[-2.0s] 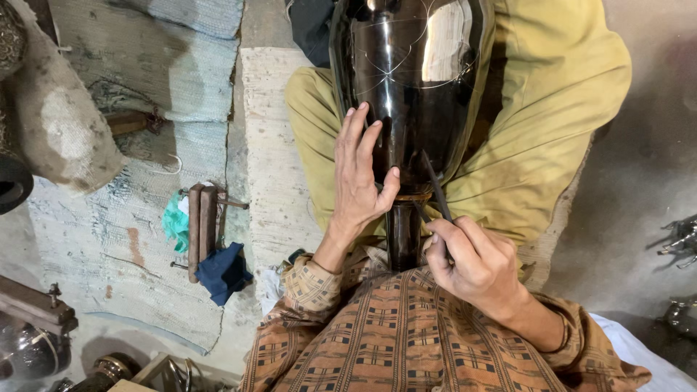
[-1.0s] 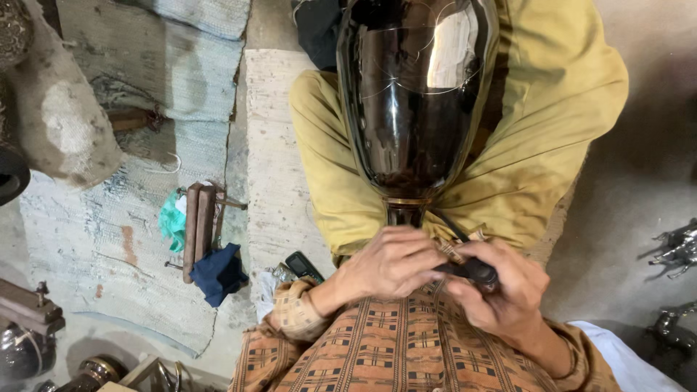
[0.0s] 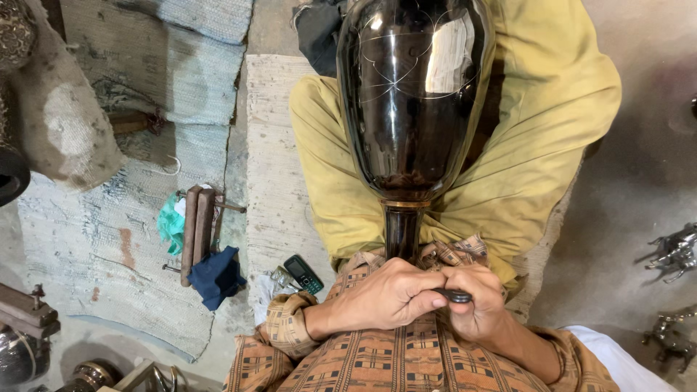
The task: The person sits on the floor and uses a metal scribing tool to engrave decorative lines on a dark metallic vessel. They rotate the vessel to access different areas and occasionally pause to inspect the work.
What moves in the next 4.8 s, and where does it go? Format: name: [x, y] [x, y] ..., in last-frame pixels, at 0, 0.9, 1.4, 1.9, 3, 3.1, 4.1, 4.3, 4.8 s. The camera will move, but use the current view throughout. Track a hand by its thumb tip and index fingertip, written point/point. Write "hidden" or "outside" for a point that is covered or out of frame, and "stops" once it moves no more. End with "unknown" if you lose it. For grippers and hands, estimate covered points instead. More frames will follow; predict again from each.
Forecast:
dark metal divider compass: [455, 293] [451, 289] [454, 280] [460, 225] [445, 213] stops
left hand: [446, 303]/[431, 298] [444, 295]/[434, 295] [442, 289]/[434, 286] [437, 254]/[422, 210] [413, 212]/[394, 161] [413, 212]/[393, 161] unknown
right hand: [453, 306]/[453, 297] [448, 299]/[446, 292] [466, 298]/[453, 271] [481, 253]/[479, 219] [468, 229]/[459, 202] stops

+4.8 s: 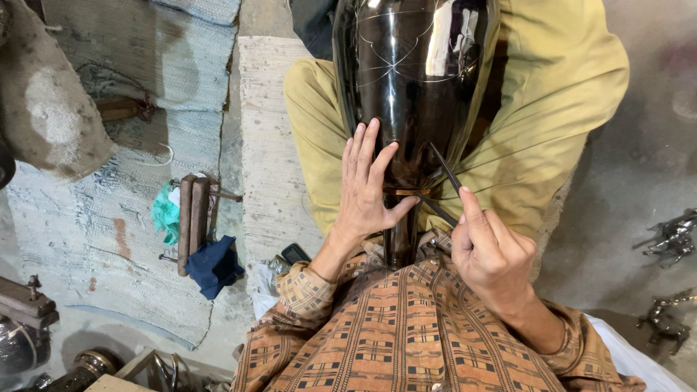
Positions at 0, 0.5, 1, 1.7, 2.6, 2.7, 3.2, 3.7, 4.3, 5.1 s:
dark metal divider compass: [451, 198] [452, 196] [452, 197] [454, 200] [455, 197] [455, 197] [454, 196] [455, 196] [556, 215] [558, 226]
left hand: [414, 198]/[392, 141] [414, 197]/[390, 141] [403, 199]/[392, 152] [380, 174]/[375, 159] [384, 191]/[381, 171] [384, 191]/[381, 171] [384, 189]/[381, 170] [385, 190]/[383, 170] [395, 214]/[422, 225] [407, 244]/[410, 250]
right hand: [473, 213]/[466, 184] [472, 212]/[467, 185] [475, 211]/[467, 184] [473, 211]/[466, 187] [478, 212]/[466, 184] [478, 211]/[468, 183] [477, 213]/[467, 184] [477, 213]/[468, 185] [579, 216]/[565, 215] [592, 222]/[577, 220]

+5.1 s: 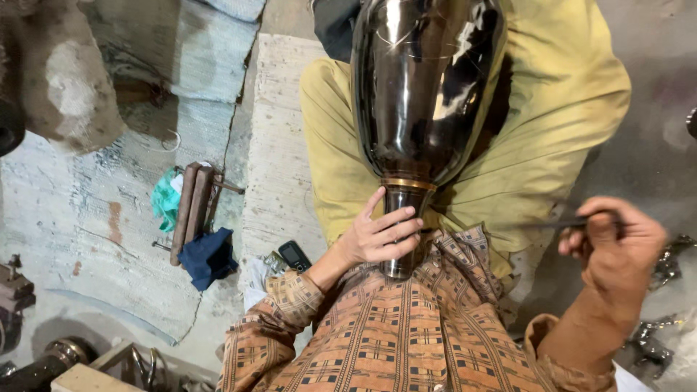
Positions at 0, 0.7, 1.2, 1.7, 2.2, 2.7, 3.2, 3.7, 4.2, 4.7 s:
large glossy black metal vase: [425, 82] [425, 96] [423, 100] [421, 104] [424, 104] [386, 140] [373, 144] [427, 89] [439, 92] [441, 99]
dark metal divider compass: [561, 222] [469, 213] hidden hidden hidden hidden hidden hidden hidden hidden
left hand: [410, 235]/[413, 240] [416, 246]/[417, 251] [414, 248]/[412, 251] [411, 250]/[413, 254] [411, 251]/[411, 254] [393, 281]/[401, 278] [390, 273]/[398, 272] [421, 240]/[425, 242] [408, 233]/[433, 221] [465, 107]/[459, 45]
right hand: [595, 217]/[580, 218] [467, 207]/[487, 206] [450, 182]/[497, 134] [436, 187]/[492, 122] [434, 184]/[491, 124] [412, 209]/[460, 145] [609, 82]/[664, 62] [588, 82]/[646, 46] [571, 128]/[623, 90] [579, 188]/[657, 125]

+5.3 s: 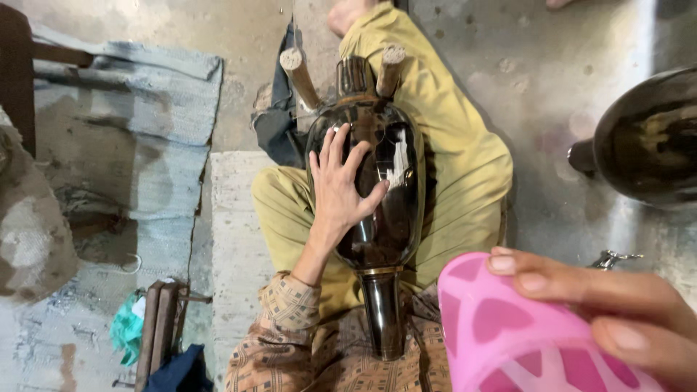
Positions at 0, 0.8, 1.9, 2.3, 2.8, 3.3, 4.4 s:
pink patterned plastic cup: [528, 338] [573, 374] [562, 373] [553, 360] [558, 359] [554, 351] [553, 360]
left hand: [385, 186]/[367, 147] [384, 177]/[366, 138] stops
right hand: outside/[582, 324] outside/[632, 378] outside outside outside outside/[638, 388] [593, 386]/[614, 350]

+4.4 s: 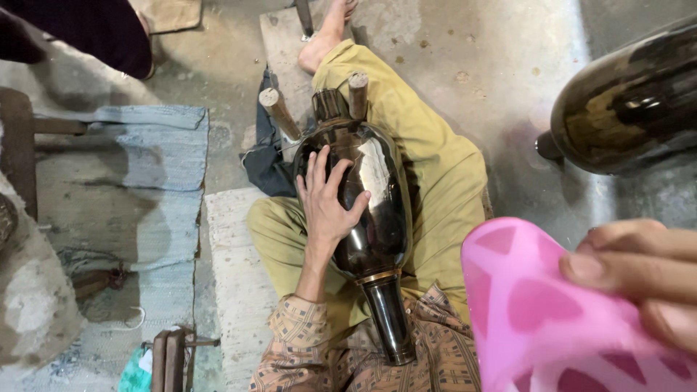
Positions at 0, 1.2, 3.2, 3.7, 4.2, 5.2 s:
large glossy black metal vase: [353, 198] [360, 203] [341, 213] [341, 214] [338, 217] [353, 223]
pink patterned plastic cup: [550, 321] [644, 374] hidden [560, 214] stops
left hand: [368, 194]/[349, 164] [363, 197]/[343, 166] [351, 220]/[336, 187] [351, 220]/[337, 189] [352, 223]/[330, 188] [312, 242]/[298, 230]
right hand: [589, 337]/[596, 298] [620, 361]/outside unknown

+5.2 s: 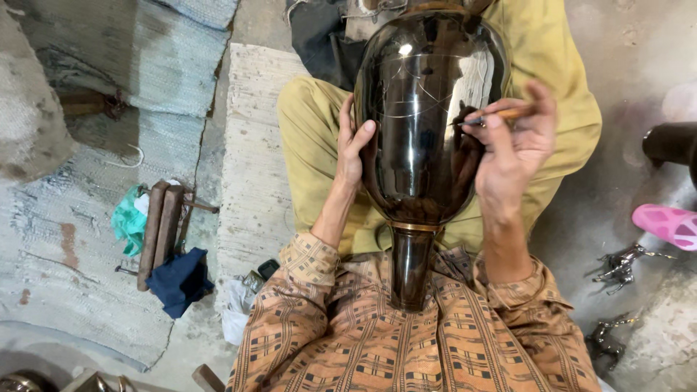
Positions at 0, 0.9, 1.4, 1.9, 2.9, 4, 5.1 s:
wooden-handled engraving tool: [495, 117] [497, 103] [494, 104] [492, 105] [490, 108] [490, 119] [487, 139]
right hand: [492, 116]/[534, 87] [458, 105]/[486, 71] [455, 103]/[474, 81] [455, 101]/[468, 93] [452, 105]/[465, 104] [452, 117]/[462, 120] [448, 137]/[459, 139]

